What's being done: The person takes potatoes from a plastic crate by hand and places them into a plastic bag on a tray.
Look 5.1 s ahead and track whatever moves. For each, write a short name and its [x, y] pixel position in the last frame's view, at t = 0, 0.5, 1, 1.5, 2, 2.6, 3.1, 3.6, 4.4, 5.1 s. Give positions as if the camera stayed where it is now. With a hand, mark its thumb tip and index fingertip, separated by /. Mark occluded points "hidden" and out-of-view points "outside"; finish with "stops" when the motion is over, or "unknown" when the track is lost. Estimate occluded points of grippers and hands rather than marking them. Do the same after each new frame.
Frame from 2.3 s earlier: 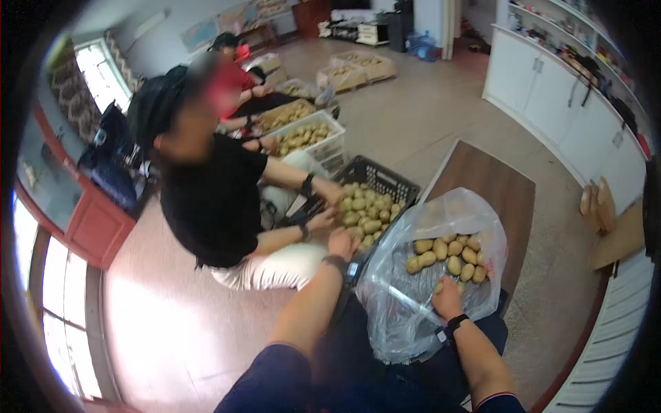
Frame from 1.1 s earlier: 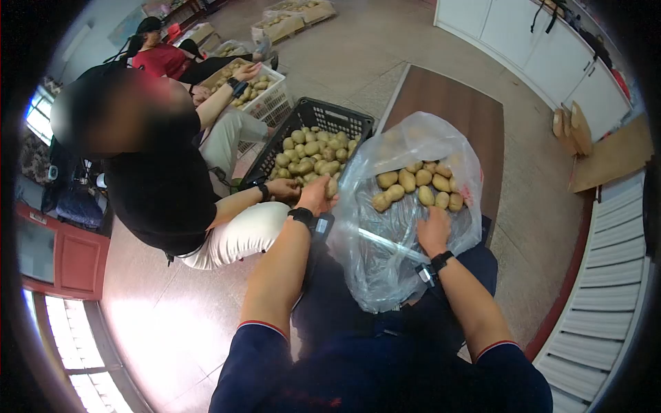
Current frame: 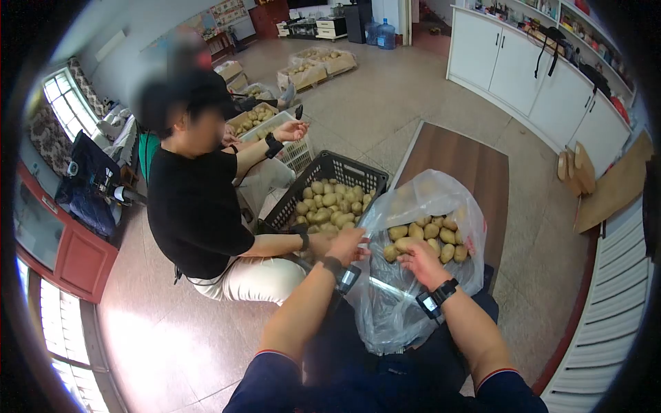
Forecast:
yellow potato: [404, 245] [360, 237] hidden hidden hidden hidden hidden hidden hidden hidden
yellow potato: hidden hidden hidden hidden hidden hidden hidden [390, 268] [386, 270] [400, 253]
left hand: [364, 227]/[363, 229] [360, 223]/[364, 228] [325, 225]/[327, 222] [337, 224]/[338, 225] [343, 225]/[342, 226] [363, 232]/[365, 236] [384, 241]/[384, 241] [379, 220]/[379, 214] [362, 224]/[364, 227] [378, 234]/[378, 239]
right hand: [407, 242]/[403, 239] [376, 242]/[379, 242] [400, 293]/[418, 286] [399, 300]/[414, 300] [418, 287]/[421, 284] [406, 303]/[408, 302] [432, 259]/[436, 255] [463, 200]/[474, 191] [395, 271]/[388, 262] [397, 262]/[397, 250]

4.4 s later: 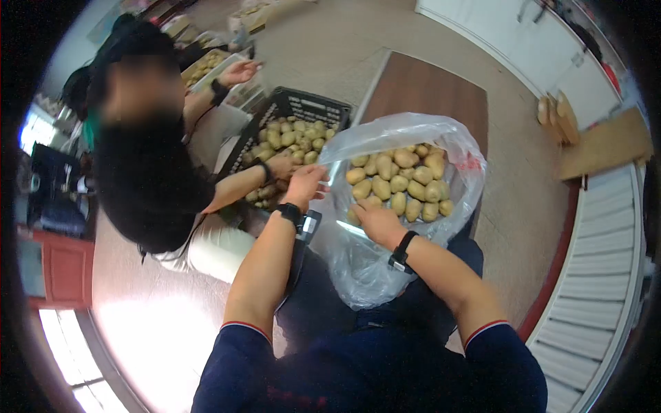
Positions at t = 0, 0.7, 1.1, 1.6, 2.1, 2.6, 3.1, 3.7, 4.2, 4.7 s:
yellow potato: [355, 215] [370, 195] [360, 196] [304, 164] [299, 176] hidden hidden hidden hidden hidden
yellow potato: hidden hidden hidden [397, 205] [395, 207] [394, 221] [367, 208] [323, 176] [297, 171] hidden
left hand: [322, 165]/[326, 168] [342, 176]/[342, 180] [357, 185]/[361, 196] [304, 160]/[305, 163] [291, 170]/[291, 168] [291, 171]/[293, 177] [343, 173]/[344, 178] [317, 163]/[324, 165] [299, 176]/[297, 171] [292, 172]/[294, 173]
right hand: [366, 216]/[357, 205] [366, 207]/[365, 193] [370, 191]/[360, 180] [394, 211]/[399, 196] [392, 217]/[394, 196] [392, 223]/[393, 210] [372, 196]/[370, 202] [403, 194]/[414, 178] [413, 200]/[429, 180] [410, 210]/[424, 191]

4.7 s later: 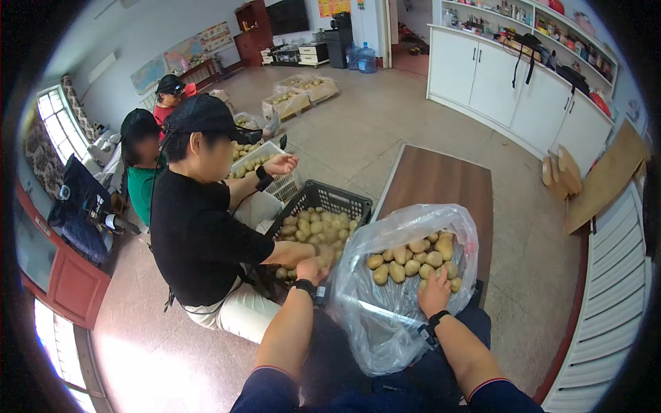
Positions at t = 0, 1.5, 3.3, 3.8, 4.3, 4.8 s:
yellow potato: hidden hidden [418, 278] [418, 282] [397, 275] [373, 274]
left hand: [321, 256]/[322, 257] [338, 262]/[338, 258] [323, 264]/[322, 263] [330, 250]/[332, 250] [370, 260]/[371, 263] [372, 261]/[377, 267]
right hand: [423, 288]/[434, 270] [413, 285]/[414, 272] [413, 294]/[419, 272] [414, 291]/[422, 274] [402, 272]/[397, 275] [383, 272]/[384, 268]

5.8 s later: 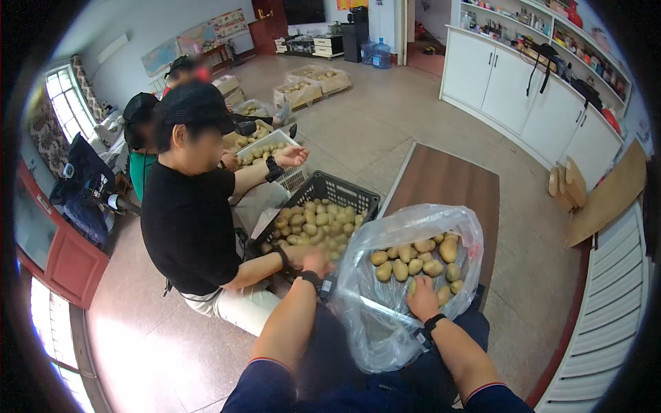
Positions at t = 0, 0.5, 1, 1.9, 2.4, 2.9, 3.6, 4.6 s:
yellow potato: [414, 286] [412, 292] [384, 271] [327, 251] [320, 256] hidden hidden hidden
greenish potato: hidden hidden hidden [453, 268] [446, 270] [438, 281] [419, 288] [406, 292]
left hand: [330, 262]/[324, 255] [330, 247]/[330, 245] [378, 254]/[379, 259] [322, 243]/[327, 243] [320, 247]/[323, 245] [321, 253]/[316, 254] [333, 245]/[333, 244] [361, 254]/[362, 256]
right hand: [411, 291]/[417, 276] [408, 295]/[412, 281] [389, 267]/[383, 266] [436, 276]/[454, 265] [438, 276]/[456, 261] [428, 289]/[447, 273] [417, 296]/[430, 275] [409, 284]/[406, 292]

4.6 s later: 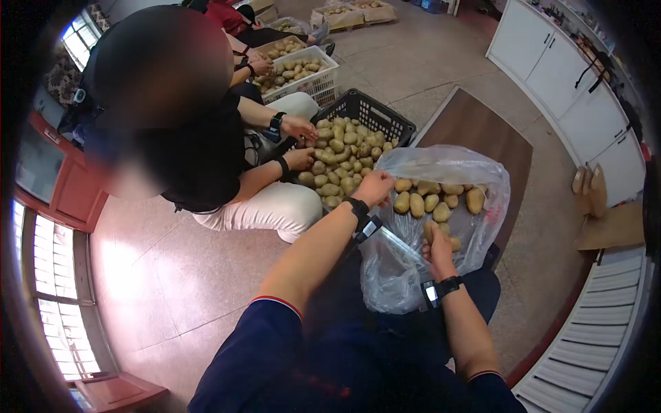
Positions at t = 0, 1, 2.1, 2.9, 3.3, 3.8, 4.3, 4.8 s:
greenish potato: [430, 231] [359, 169] hidden hidden hidden hidden hidden hidden
yellow potato: hidden [439, 230] [434, 216] [392, 183] [351, 173] hidden hidden hidden
yellow potato: hidden hidden [453, 239] hidden hidden [436, 231] [395, 196] hidden
left hand: [394, 178]/[393, 181] [363, 172]/[357, 164] [401, 180]/[399, 183] [395, 166]/[398, 172] [351, 163]/[355, 166] [354, 166]/[355, 165] [402, 179]/[402, 185] [354, 158]/[354, 160]
right hand: [435, 223]/[429, 231] [433, 234]/[451, 219] [435, 213]/[438, 208] [433, 223]/[442, 214] [435, 241]/[442, 229] [433, 227]/[432, 229] [399, 203]/[401, 195] [402, 259]/[423, 236]

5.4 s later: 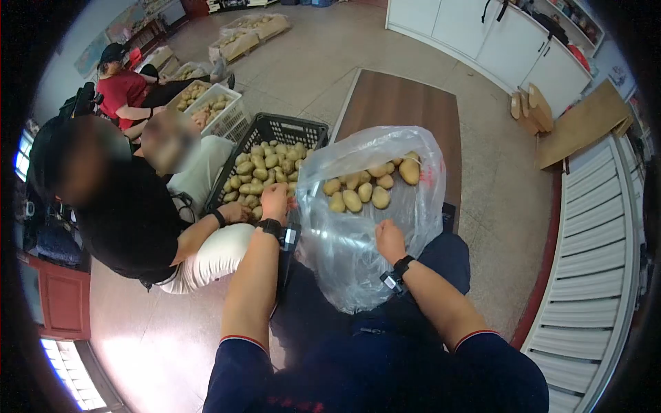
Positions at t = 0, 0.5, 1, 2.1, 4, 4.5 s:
left hand: [284, 180]/[287, 182] [296, 182]/[298, 183] [316, 186]/[317, 188] [312, 173]/[314, 174] [279, 190]/[278, 189] [281, 181]/[282, 183]
right hand: [377, 226]/[382, 225] [362, 243]/[368, 246] [361, 246]/[369, 249] [377, 170]/[378, 161] [349, 225]/[341, 216] [354, 230]/[346, 219]

